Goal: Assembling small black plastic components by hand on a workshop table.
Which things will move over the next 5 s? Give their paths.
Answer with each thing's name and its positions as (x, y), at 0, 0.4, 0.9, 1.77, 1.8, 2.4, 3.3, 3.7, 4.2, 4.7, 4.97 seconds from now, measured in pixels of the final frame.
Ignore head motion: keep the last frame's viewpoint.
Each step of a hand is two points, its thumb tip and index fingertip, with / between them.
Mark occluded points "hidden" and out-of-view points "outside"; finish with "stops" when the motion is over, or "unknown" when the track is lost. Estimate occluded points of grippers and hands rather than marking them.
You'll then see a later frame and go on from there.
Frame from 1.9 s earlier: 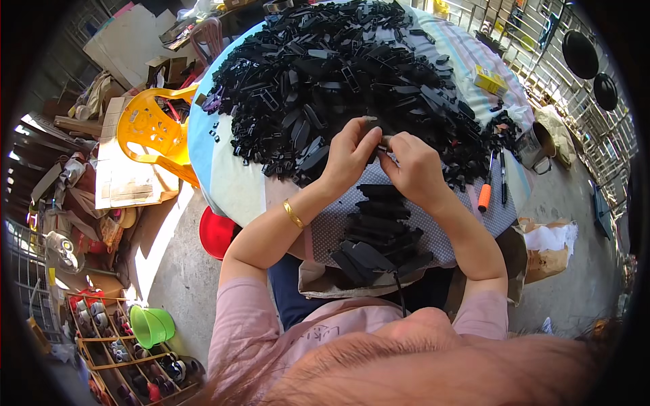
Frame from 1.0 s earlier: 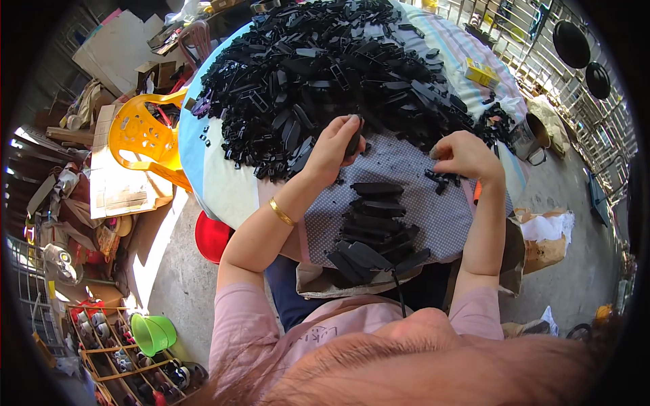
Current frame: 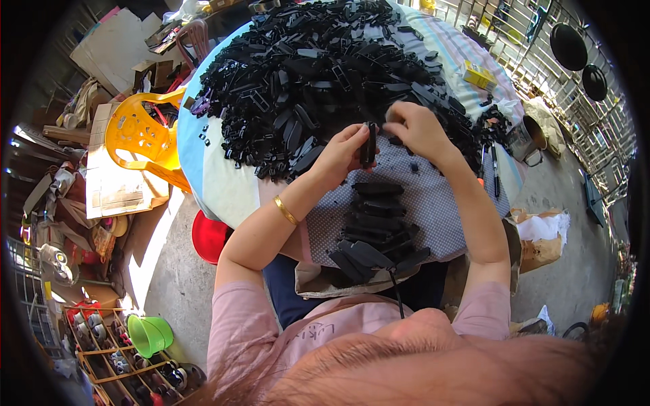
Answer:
black oblong plastic shell: (369, 144) (375, 147) (376, 147) (370, 152) (370, 153) (367, 158) (375, 179) (378, 189) stops
left hand: (364, 127)/(373, 132) (369, 129)/(378, 130) (370, 130)/(378, 130) (371, 135)/(372, 131) (372, 137)/(371, 133) (375, 140)/(376, 138) (396, 182)/(394, 160) (387, 157)/(380, 147) (348, 122)/(344, 120) (372, 142)/(384, 126) (368, 137)/(378, 119)
right hand: (387, 125)/(392, 120) (381, 128)/(380, 124) (387, 128)/(385, 122) (380, 144)/(386, 143) (381, 146)/(387, 145) (379, 154)/(383, 152) (388, 124)/(380, 127) (377, 149)/(379, 141) (385, 129)/(381, 119) (398, 114)/(394, 107) (390, 128)/(387, 121)

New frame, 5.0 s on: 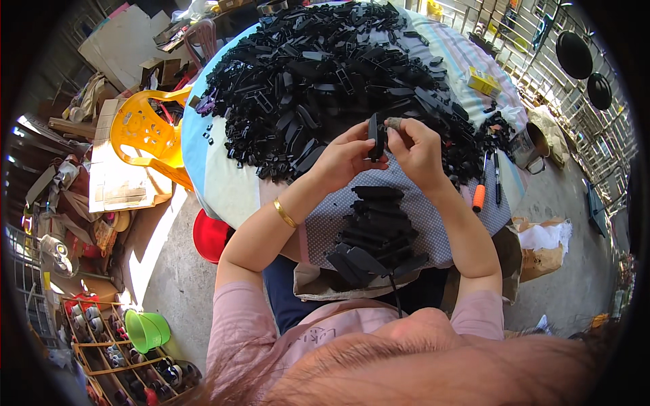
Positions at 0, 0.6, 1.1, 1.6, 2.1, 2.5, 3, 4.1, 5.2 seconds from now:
black oblong plastic shell: (376, 137) (369, 144) (359, 138) (375, 147) (379, 153) (378, 152) (378, 152) (378, 142) (376, 186)
left hand: (370, 141)/(381, 123) (369, 132)/(363, 128) (355, 120)/(363, 126) (368, 133)/(378, 137) (376, 139)/(384, 137) (378, 142)/(382, 136) (378, 146)/(376, 146) (375, 137)/(375, 134) (387, 161)/(382, 154)
right hand: (392, 132)/(390, 125) (374, 160)/(380, 156) (417, 149)/(419, 144) (403, 132)/(401, 129) (389, 137)/(394, 133) (390, 138)/(393, 136) (387, 153)/(394, 154) (378, 149)/(388, 148) (389, 133)/(387, 124)

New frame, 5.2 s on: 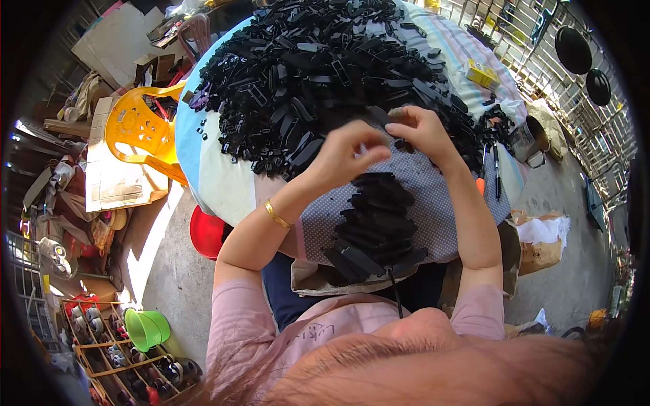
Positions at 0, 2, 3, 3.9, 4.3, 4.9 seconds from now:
black oblong plastic shell: (380, 117) (365, 135) (347, 134) (372, 146) stops
left hand: (385, 155)/(380, 147) (363, 123)/(371, 123) (341, 109)/(342, 112) (368, 129)/(377, 143) (369, 131)/(366, 140) (373, 137)/(365, 146)
right hand: (386, 125)/(384, 116) (377, 144)/(383, 135) (366, 164)/(360, 138) (385, 132)/(389, 126) (380, 136)/(384, 132) (379, 148)/(384, 147)

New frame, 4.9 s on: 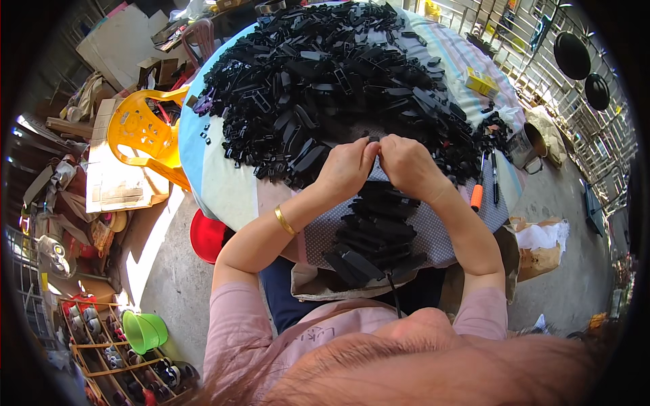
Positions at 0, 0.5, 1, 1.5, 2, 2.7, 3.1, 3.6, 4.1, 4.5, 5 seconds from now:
black oblong plastic shell: (374, 150) (369, 157) (372, 164) (372, 187) (372, 187) (372, 187) (372, 187) (372, 187) (372, 187) (372, 187) hidden
black oblong plastic shell: hidden hidden hidden hidden hidden (366, 136) (366, 144) (350, 128) (365, 140) (374, 149) (372, 151)
left hand: (375, 144)/(367, 153) (373, 138)/(366, 154) (381, 146)/(383, 164) (362, 149)/(368, 139) (334, 131)/(338, 121) (363, 128)/(367, 120) (369, 136)/(365, 126) (360, 127)/(350, 119) (359, 125)/(369, 127) (369, 135)/(379, 133) (372, 138)/(373, 132)
right hand: (381, 155)/(385, 154) (377, 156)/(388, 154) (384, 151)/(380, 141) (377, 140)/(367, 131) (382, 137)/(374, 122) (379, 136)/(380, 128) (377, 148)/(379, 142) (366, 171)/(373, 157) (393, 158)/(391, 149) (388, 129)/(387, 121) (383, 145)/(387, 144)

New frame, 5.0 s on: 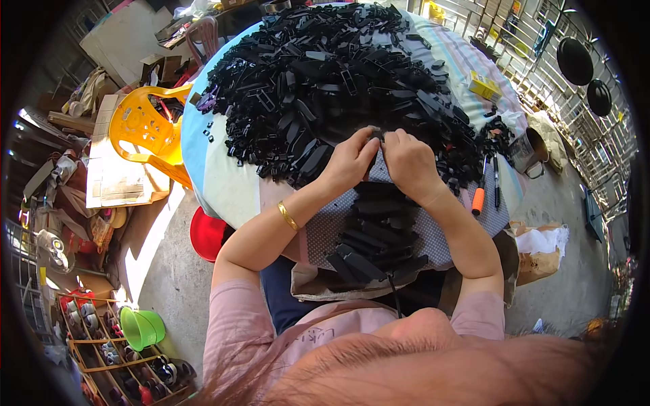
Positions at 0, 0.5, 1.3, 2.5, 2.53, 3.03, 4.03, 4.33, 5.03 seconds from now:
black oblong plastic shell: (374, 152) (376, 148) (376, 143) (373, 188) stops
left hand: (374, 140)/(375, 134) (373, 144)/(369, 149) (375, 140)/(372, 144) (384, 159)/(388, 158) (382, 156)/(386, 154) (377, 146)/(375, 127) (370, 140)/(366, 119) (371, 143)/(370, 134) (376, 143)/(379, 132)
right hand: (385, 147)/(389, 146) (380, 158)/(385, 158) (377, 151)/(384, 151) (438, 120)/(435, 111) (437, 119)/(431, 109) (408, 116)/(413, 109) (418, 147)/(413, 135) (418, 157)/(414, 149) (391, 122)/(387, 118)

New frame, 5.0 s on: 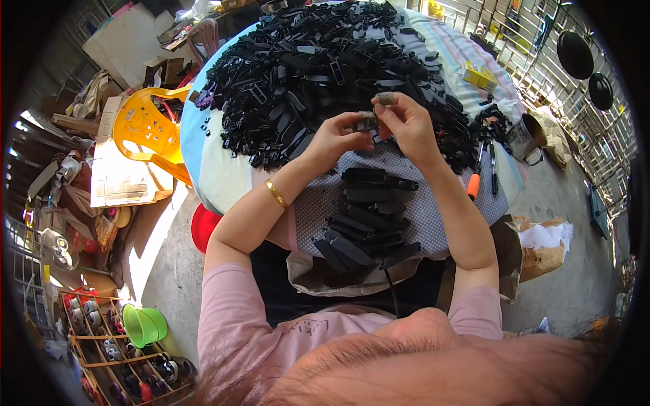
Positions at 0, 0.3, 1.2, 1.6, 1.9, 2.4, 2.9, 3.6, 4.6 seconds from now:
black oblong plastic shell: (366, 124) (358, 119) (359, 133) (365, 136) (367, 138) (365, 130) (362, 138) (364, 134) (359, 139)
left hand: (364, 129)/(368, 120) (349, 115)/(366, 118) (355, 125)/(367, 123) (362, 128)/(363, 129) (362, 128)/(361, 133) (362, 115)/(362, 121) (362, 120)/(373, 137) (353, 118)/(371, 120) (359, 120)/(360, 125)
right hand: (377, 108)/(373, 104) (379, 108)/(374, 101) (369, 124)/(374, 121) (375, 137)/(378, 136) (375, 139)/(378, 139) (369, 132)/(378, 132) (372, 132)/(372, 111) (393, 120)/(391, 109) (367, 145)/(373, 138)

